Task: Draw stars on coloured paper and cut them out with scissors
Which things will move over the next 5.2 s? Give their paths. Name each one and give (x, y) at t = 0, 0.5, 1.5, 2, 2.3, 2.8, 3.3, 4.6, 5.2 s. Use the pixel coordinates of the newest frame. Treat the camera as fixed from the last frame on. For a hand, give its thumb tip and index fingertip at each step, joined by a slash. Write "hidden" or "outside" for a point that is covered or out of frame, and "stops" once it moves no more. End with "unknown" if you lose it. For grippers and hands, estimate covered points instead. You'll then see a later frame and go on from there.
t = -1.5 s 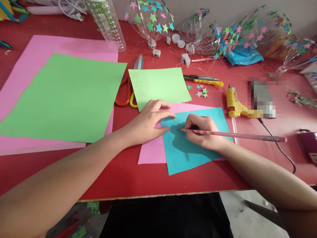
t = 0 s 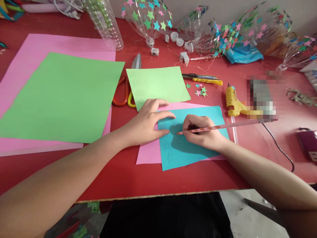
pink pencil: (226, 126) (223, 126) (228, 127) (231, 125) (230, 125) (226, 132) (225, 133) (232, 133) (231, 137)

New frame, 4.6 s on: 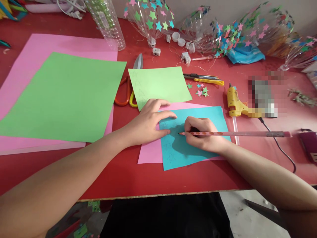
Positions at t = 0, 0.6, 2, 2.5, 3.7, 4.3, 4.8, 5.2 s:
pink pencil: (234, 134) (232, 137) (230, 135) (225, 133) (226, 136) (232, 132) (233, 131) (228, 138)
blue paper sheet: (193, 137) (193, 137) (191, 131) stops
left hand: (170, 130)/(175, 120) (169, 130)/(175, 119) (168, 123)/(175, 118) (168, 130)/(175, 121) stops
right hand: (189, 134)/(192, 136) (188, 137)/(191, 140) (186, 138)/(186, 139) (183, 138)/(186, 140) (183, 134)/(187, 135) (186, 137)/(189, 138) (187, 138)/(190, 139) (183, 138)/(186, 140)

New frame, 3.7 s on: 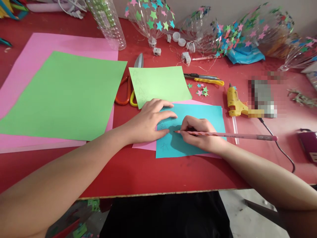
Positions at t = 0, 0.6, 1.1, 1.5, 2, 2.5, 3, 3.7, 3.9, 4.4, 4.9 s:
pink pencil: (226, 135) (231, 131) (233, 131) (227, 137) (222, 141) (228, 140) (233, 139) (231, 146) (230, 147) (231, 139) (227, 138)
right hand: (183, 133)/(187, 134) (186, 137)/(189, 137) (187, 138)/(190, 138) (183, 138)/(186, 139) (180, 139)/(182, 139) (184, 136)/(187, 137) (187, 135)/(190, 135) (186, 141)/(188, 142) (185, 142)/(188, 144) (183, 135)/(187, 138) (183, 142)/(185, 144)

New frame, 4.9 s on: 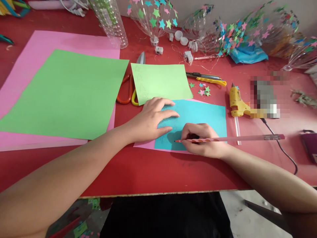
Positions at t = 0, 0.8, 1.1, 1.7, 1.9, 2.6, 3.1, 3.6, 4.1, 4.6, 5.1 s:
pink pencil: (230, 139) (227, 139) (228, 139) (235, 139) (236, 138) (229, 141) (224, 145) (230, 147) (236, 146) (236, 150) (232, 154)
right hand: (185, 142)/(187, 144) (182, 139)/(185, 140) (183, 137)/(187, 137) (187, 142)/(190, 142) (186, 143)/(190, 143) (183, 142)/(186, 143) (181, 142)/(183, 144) (184, 141)/(187, 142) (187, 139)/(190, 141) (187, 141)/(189, 144) (185, 146)/(189, 149)

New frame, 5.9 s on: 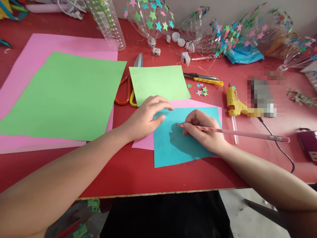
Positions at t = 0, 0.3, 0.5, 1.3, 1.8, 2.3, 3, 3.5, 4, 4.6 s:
pink pencil: (233, 132) (239, 117) (229, 125) (227, 119) (226, 119) (230, 122) (234, 120) (227, 125) (223, 127) (229, 126)
blue paper sheet: (187, 136) (190, 142) stops
left hand: (165, 115)/(174, 111) (169, 125)/(175, 121) stops
right hand: (183, 125)/(188, 127) (189, 115)/(193, 121) (187, 124)/(189, 123) (188, 120)/(192, 121) (188, 117)/(191, 119) (188, 120)/(193, 121) (190, 122)/(196, 122) (187, 123)/(191, 123) (184, 123)/(189, 123) (188, 121)/(194, 121)

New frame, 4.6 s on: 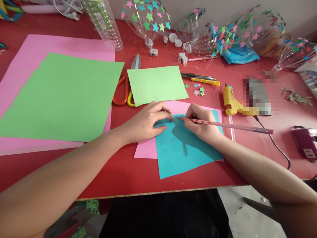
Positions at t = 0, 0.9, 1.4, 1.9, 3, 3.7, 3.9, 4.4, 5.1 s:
pink pencil: (226, 125) (227, 130) (224, 132) (227, 128) (225, 122) (220, 118) (219, 117) (223, 117) (227, 115)

